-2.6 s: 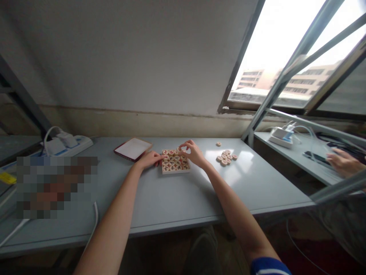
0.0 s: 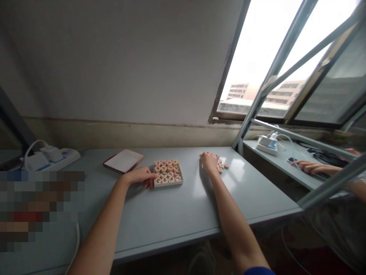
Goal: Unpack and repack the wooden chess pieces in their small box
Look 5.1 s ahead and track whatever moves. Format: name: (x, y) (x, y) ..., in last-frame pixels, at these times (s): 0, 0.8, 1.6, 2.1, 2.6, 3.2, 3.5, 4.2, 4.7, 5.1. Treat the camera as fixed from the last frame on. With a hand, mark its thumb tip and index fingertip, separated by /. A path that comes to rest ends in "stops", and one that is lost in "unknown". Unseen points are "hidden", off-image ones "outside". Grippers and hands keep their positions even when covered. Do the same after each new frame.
round wooden chess piece: (201, 157) (176, 164) stops
round wooden chess piece: hidden hidden hidden hidden hidden hidden hidden (192, 158) (171, 163) (163, 164)
left hand: (160, 176)/(152, 189) (160, 176)/(154, 188) (161, 175)/(154, 188) (161, 176)/(153, 188) (160, 176)/(153, 188) (160, 177)/(154, 187) (159, 178)/(154, 188) (160, 173)/(155, 182) (159, 172)/(156, 182) (159, 167)/(155, 182)
right hand: (202, 156)/(202, 156) (176, 171)/(174, 165) (176, 164)/(174, 159) (177, 162)/(176, 162) (176, 169)/(174, 161) (181, 157)/(182, 159) (211, 158)/(219, 154) (193, 160)/(190, 156) (170, 166)/(169, 162) (167, 167)/(164, 160)

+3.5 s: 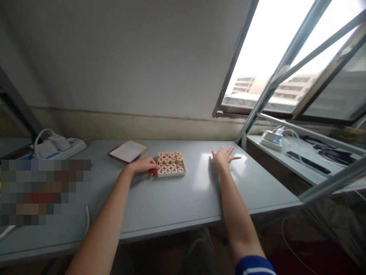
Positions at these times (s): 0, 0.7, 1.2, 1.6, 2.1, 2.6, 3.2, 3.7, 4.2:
round wooden chess piece: hidden (195, 151) (174, 154) (167, 155) hidden hidden hidden hidden hidden
round wooden chess piece: hidden hidden hidden hidden (199, 153) (196, 154) (168, 159) (172, 158) (171, 158)
left hand: (162, 168)/(157, 177) (163, 164)/(159, 173) (162, 163)/(159, 172) (163, 158)/(159, 172) (166, 161)/(158, 172) stops
right hand: (214, 152)/(222, 148) (196, 152)/(193, 149) (173, 158)/(172, 154) (171, 158)/(167, 152) (198, 152)/(200, 151) (194, 156)/(194, 153) (171, 164)/(166, 160) (172, 162)/(173, 161) (171, 163)/(171, 160)

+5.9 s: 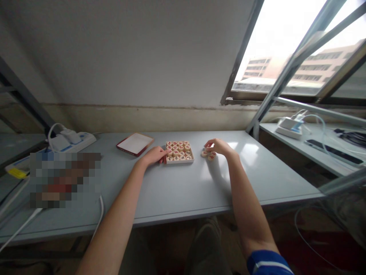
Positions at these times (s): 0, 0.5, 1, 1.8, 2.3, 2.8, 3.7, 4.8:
round wooden chess piece: (207, 149) (196, 145) (187, 147) (187, 150) hidden hidden hidden hidden
round wooden chess piece: hidden hidden hidden hidden (205, 148) (190, 150) (187, 150) hidden
left hand: (171, 151)/(165, 163) (170, 150)/(165, 163) (169, 151)/(165, 163) (169, 151)/(165, 162) (169, 151)/(165, 162) (169, 151)/(164, 162) (170, 151)/(164, 162) (176, 157)/(165, 171)
right hand: (207, 150)/(206, 148) (196, 147)/(193, 144) (186, 154)/(185, 149) (185, 153)/(190, 157) (204, 145)/(204, 142) (192, 154)/(188, 150) (191, 153)/(188, 149) (200, 155)/(199, 144)

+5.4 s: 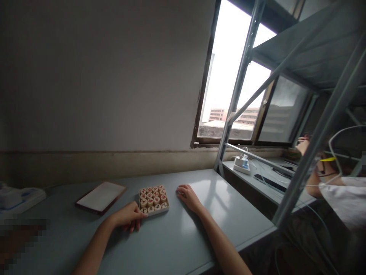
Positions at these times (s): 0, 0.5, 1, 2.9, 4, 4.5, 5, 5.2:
round wooden chess piece: hidden (181, 195) (181, 195) (179, 192) (178, 192) (152, 196) (148, 207) (147, 207)
right hand: (180, 196)/(177, 192) (184, 196)/(183, 191) (182, 196)/(181, 193) (180, 195)/(178, 191) (178, 194)/(178, 190) (151, 198)/(150, 192) (147, 210)/(149, 201) (148, 211)/(147, 201)

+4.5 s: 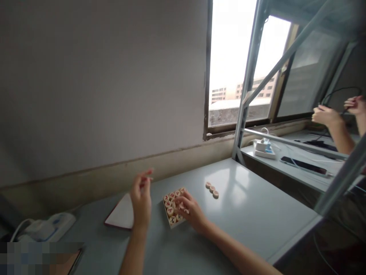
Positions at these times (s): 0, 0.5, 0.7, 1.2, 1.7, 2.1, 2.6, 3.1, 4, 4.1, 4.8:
round wooden chess piece: (176, 206) (175, 217) (173, 216) (171, 220) stops
round wooden chess piece: (216, 195) (216, 195) (216, 195) (216, 195) (208, 193) (202, 191) (178, 216) stops
round wooden chess piece: (212, 189) (212, 189) (212, 189) (212, 189) (210, 189) (194, 192) (194, 192) (194, 192) (197, 193) (194, 195) (187, 207)
right hand: (176, 210)/(174, 203) (175, 223)/(174, 212) (175, 222)/(173, 213) (174, 222)/(171, 218) (206, 189)/(209, 188) (200, 192)/(200, 191) (179, 221)/(176, 211) (180, 218)/(177, 210) (197, 195)/(196, 194) (194, 197)/(194, 194) (187, 208)/(189, 208)

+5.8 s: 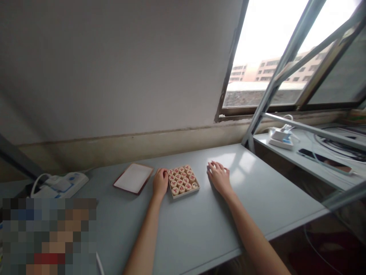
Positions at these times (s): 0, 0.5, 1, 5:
red box lid with white inside: (133, 178) (133, 178) (132, 178) (184, 184)
round wooden chess piece: (210, 167) (198, 181) (195, 184) hidden
left hand: (166, 174)/(169, 173) (165, 173)/(168, 172) (150, 173)/(142, 169) unknown
right hand: (210, 170)/(208, 164) (200, 184)/(196, 174) (197, 188)/(194, 181) (202, 240)/(193, 225)

